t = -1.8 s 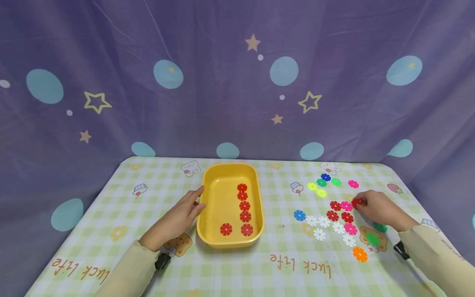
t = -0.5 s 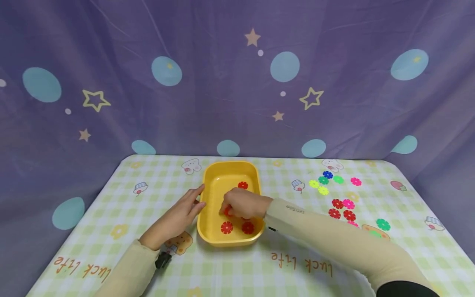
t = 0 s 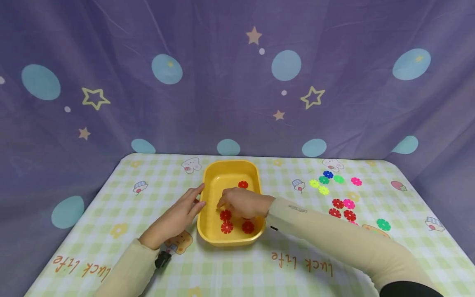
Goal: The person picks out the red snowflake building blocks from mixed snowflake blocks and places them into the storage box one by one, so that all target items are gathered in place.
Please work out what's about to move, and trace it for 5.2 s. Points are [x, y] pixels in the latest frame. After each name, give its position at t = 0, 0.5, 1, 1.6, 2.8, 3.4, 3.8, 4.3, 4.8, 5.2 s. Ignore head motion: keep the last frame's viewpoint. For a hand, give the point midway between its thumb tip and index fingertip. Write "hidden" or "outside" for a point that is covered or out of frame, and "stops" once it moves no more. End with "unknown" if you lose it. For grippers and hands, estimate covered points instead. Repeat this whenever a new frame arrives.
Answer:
red snowflake block: [338, 203] [338, 203] [338, 204] [339, 204] [337, 204] [284, 193] [234, 201] [227, 203] [229, 203] [230, 204]
right hand: [218, 212] [227, 209] [316, 198] [331, 208] [328, 209] [277, 196] [228, 202] [220, 205] [226, 212] [276, 186]

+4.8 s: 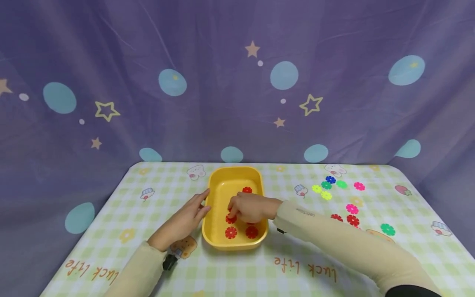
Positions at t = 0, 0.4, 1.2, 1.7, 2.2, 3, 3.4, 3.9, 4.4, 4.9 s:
red snowflake block: [337, 218] [337, 218] [336, 219] [336, 219] [337, 218] [338, 219] [326, 209] [266, 200] [231, 193] [232, 197]
right hand: [229, 217] [277, 190] [328, 218] [327, 220] [328, 220] [327, 221] [315, 211] [258, 203] [223, 196] [225, 197]

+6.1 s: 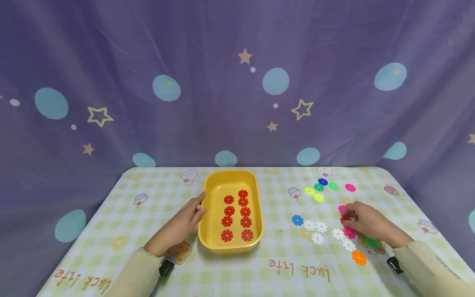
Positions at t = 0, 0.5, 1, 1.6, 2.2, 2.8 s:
red snowflake block: [346, 219] [344, 217] [338, 217] [261, 198] [233, 189] [231, 192]
right hand: [337, 223] [333, 222] [327, 220] [254, 202] [226, 193] unknown

